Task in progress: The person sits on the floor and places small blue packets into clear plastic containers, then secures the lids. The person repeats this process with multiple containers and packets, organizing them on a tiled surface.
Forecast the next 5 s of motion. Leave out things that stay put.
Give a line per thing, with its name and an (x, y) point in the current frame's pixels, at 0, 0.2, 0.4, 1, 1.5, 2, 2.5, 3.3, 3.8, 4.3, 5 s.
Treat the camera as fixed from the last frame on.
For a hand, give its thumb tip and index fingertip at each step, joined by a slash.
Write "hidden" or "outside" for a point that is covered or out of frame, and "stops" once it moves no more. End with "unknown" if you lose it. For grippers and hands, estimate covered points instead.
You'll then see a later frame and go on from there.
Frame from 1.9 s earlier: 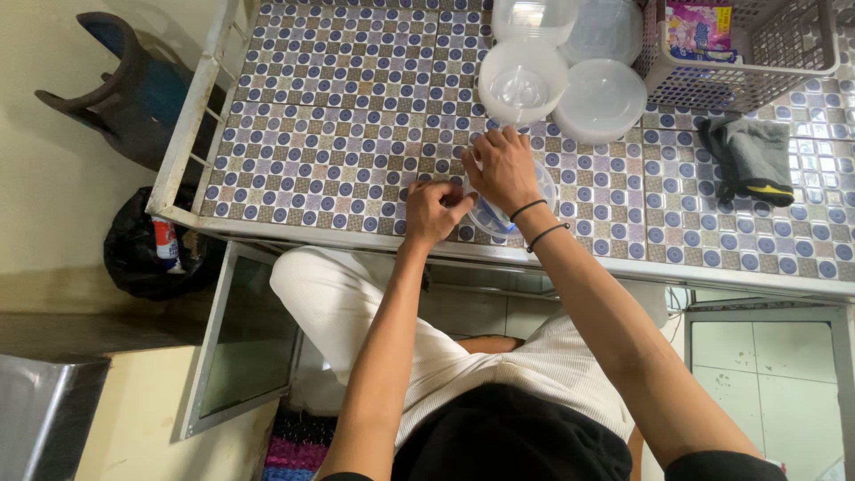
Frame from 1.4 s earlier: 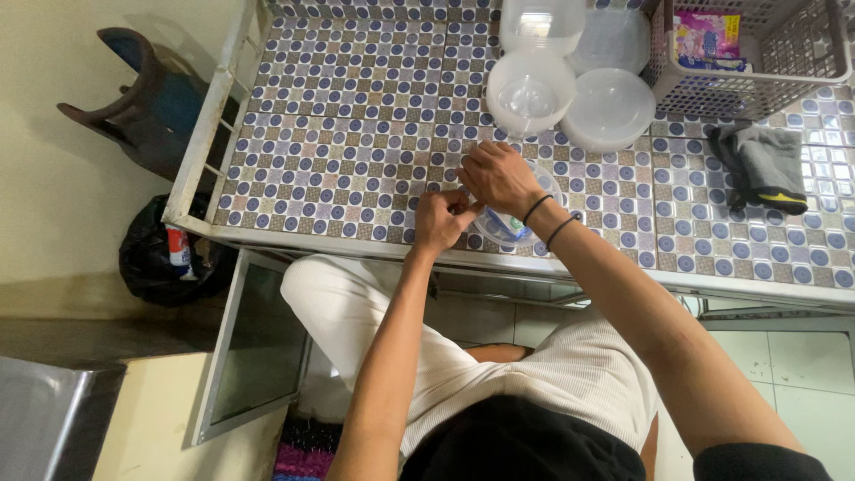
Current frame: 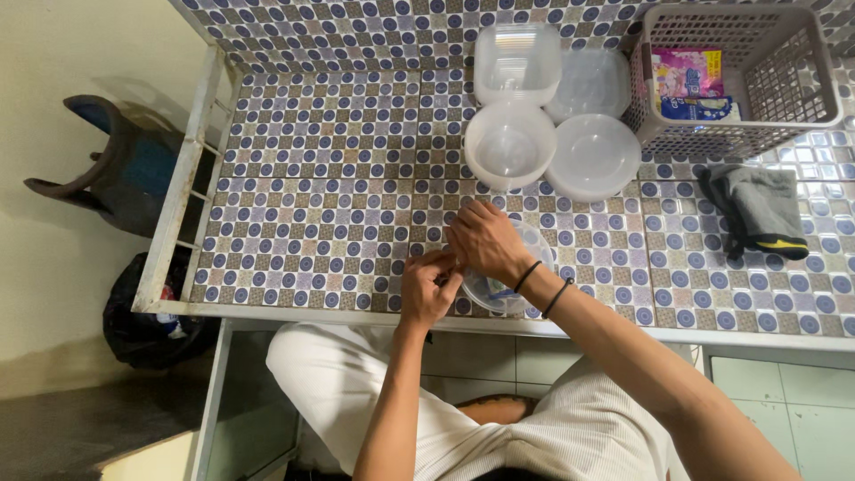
left hand: (463, 269)/(458, 262) (463, 271)/(459, 261) (462, 272)/(460, 259) (465, 275)/(459, 258) (474, 284)/(463, 261) (472, 276)/(464, 269) (470, 281)/(457, 282) (456, 264)/(453, 267) (452, 262)/(449, 271) (459, 270)/(451, 277) (454, 259)/(452, 259)

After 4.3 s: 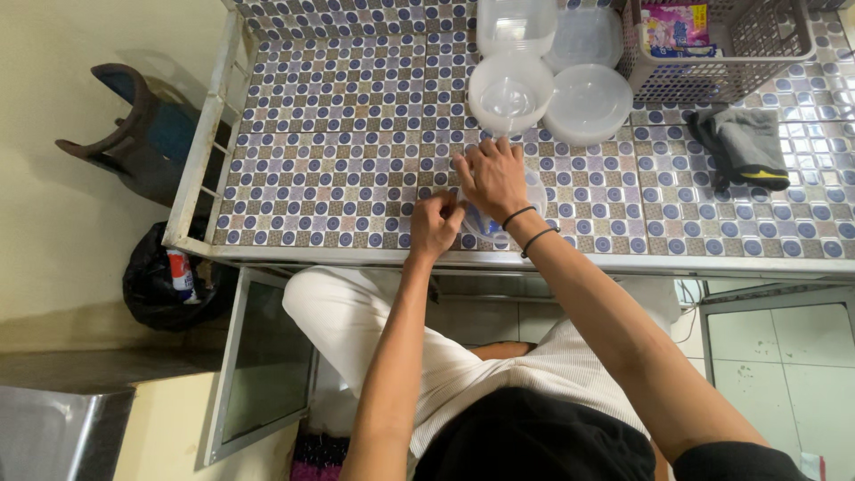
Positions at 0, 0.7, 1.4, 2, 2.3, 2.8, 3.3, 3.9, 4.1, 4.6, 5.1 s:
left hand: (463, 204)/(456, 212) (459, 194)/(456, 198) (452, 193)/(452, 204) (448, 192)/(451, 204) (454, 194)/(450, 208) stops
right hand: (457, 160)/(471, 167) (455, 159)/(465, 166) (449, 174)/(454, 173) (446, 168)/(458, 173) (440, 170)/(454, 173) (436, 175)/(458, 175) (439, 169)/(458, 173) (441, 174)/(454, 178) stops

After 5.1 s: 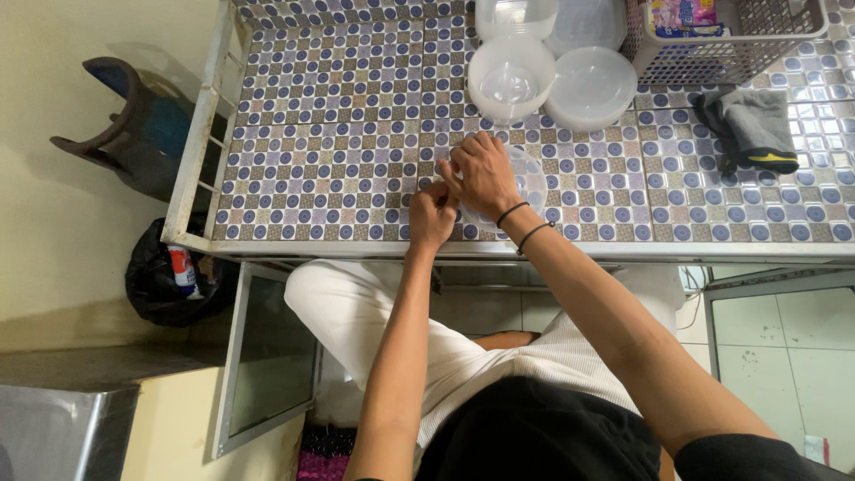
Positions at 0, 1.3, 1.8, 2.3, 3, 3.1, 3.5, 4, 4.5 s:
left hand: (458, 184)/(453, 198) (472, 201)/(464, 208) (458, 187)/(455, 196) (453, 181)/(454, 181) (451, 181)/(457, 189) (450, 180)/(456, 197) (454, 180)/(454, 204) (455, 176)/(458, 193) (459, 178)/(468, 184)
right hand: (440, 165)/(458, 170) (463, 131)/(474, 147) (450, 157)/(459, 157) (455, 151)/(464, 156) (453, 151)/(466, 161) (457, 148)/(470, 159) (467, 143)/(479, 159) (488, 136)/(496, 156) (519, 120)/(507, 148)

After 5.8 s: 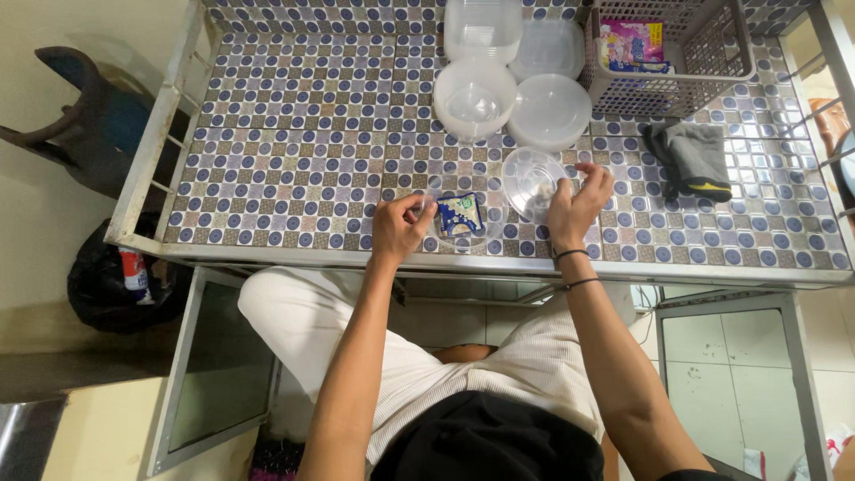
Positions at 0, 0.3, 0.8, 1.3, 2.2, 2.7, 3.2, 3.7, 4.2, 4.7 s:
clear round plastic container: (465, 210) (466, 211) (465, 210) (464, 209) (468, 184) (468, 185) (467, 185) (446, 167) (402, 152) (391, 137)
clear round plastic lid: (536, 184) (544, 194) (547, 194) (570, 134) (544, 104) stops
small blue packet: (460, 215) (460, 215) (460, 215) (460, 215) (460, 215) (463, 208) (456, 212) (503, 172) (511, 188) (518, 179)
left hand: (435, 205)/(429, 200) (434, 204)/(429, 200) (433, 203)/(430, 199) (428, 201)/(425, 192) (435, 185)/(435, 180) (439, 180)/(436, 176) (436, 182)/(433, 180) (409, 178)/(412, 169) (384, 180)/(362, 170) (493, 205)/(477, 165)
right hand: (566, 181)/(578, 169) (545, 181)/(575, 161) (520, 184)/(569, 171) (615, 149)/(605, 155) (557, 133)/(564, 146) (471, 181)/(480, 183) (444, 205)/(452, 174) (501, 142)/(509, 139) (523, 160)/(528, 156) (532, 160)/(534, 155)

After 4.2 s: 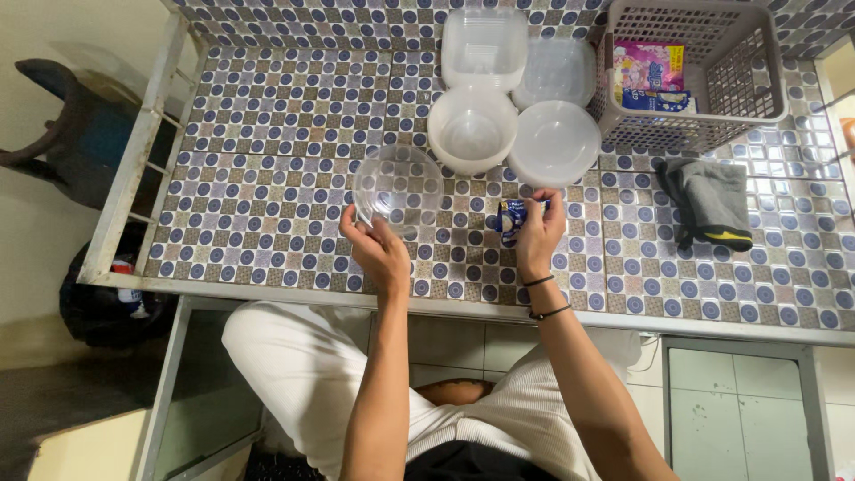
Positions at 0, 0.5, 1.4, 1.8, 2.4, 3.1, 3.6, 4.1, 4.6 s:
clear round plastic container: (398, 192) (387, 176) stops
small blue packet: (517, 216) (525, 206) (501, 207) (503, 206) (498, 216) stops
left hand: (379, 220)/(356, 207) (494, 250)/(477, 209) (497, 216)/(488, 195) (479, 207)/(484, 230) (475, 208)/(479, 221) (487, 219)/(483, 216) (490, 220)/(487, 218) (485, 216)/(486, 220) (494, 223)/(490, 218)
right hand: (529, 202)/(533, 198) (538, 201)/(541, 196) (513, 211)/(511, 190) (524, 194)/(520, 197) (517, 197)/(514, 210) (507, 207)/(509, 207) (510, 205)/(509, 211) (511, 203)/(511, 205) (513, 203)/(510, 214)

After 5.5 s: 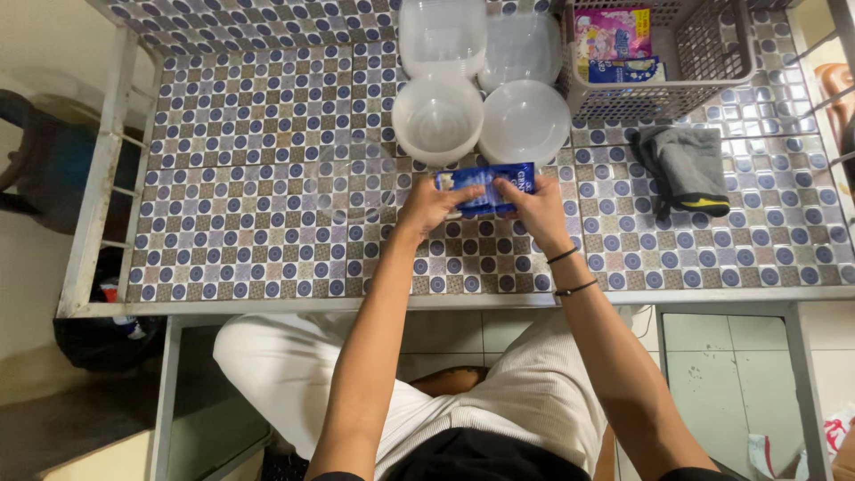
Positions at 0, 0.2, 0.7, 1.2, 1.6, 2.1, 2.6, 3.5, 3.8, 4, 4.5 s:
clear round plastic container: (355, 180) (355, 180) (355, 180) (355, 180) (355, 180) (355, 180) (352, 187) (371, 173) (410, 149) (434, 125) (425, 115)
small blue packet: (486, 188) (535, 146) (631, 63) (611, 75) stops
left hand: (478, 192)/(471, 183) (515, 154)/(509, 161) (605, 129)/(616, 59) (597, 127)/(598, 72) (478, 187)/(464, 167) (329, 199)/(290, 184) (330, 219)/(300, 192) (342, 219)/(323, 196) (345, 185)/(344, 170) (377, 162)/(359, 142) (410, 162)/(375, 136)
right hand: (500, 181)/(497, 185) (560, 140)/(557, 148) (629, 76)/(656, 69) (638, 56)/(650, 81) (542, 103)/(548, 105) (361, 236)/(363, 192) (374, 230)/(377, 206) (384, 222)/(393, 209) (420, 201)/(421, 195) (438, 179)/(440, 168) (439, 162)/(444, 139)

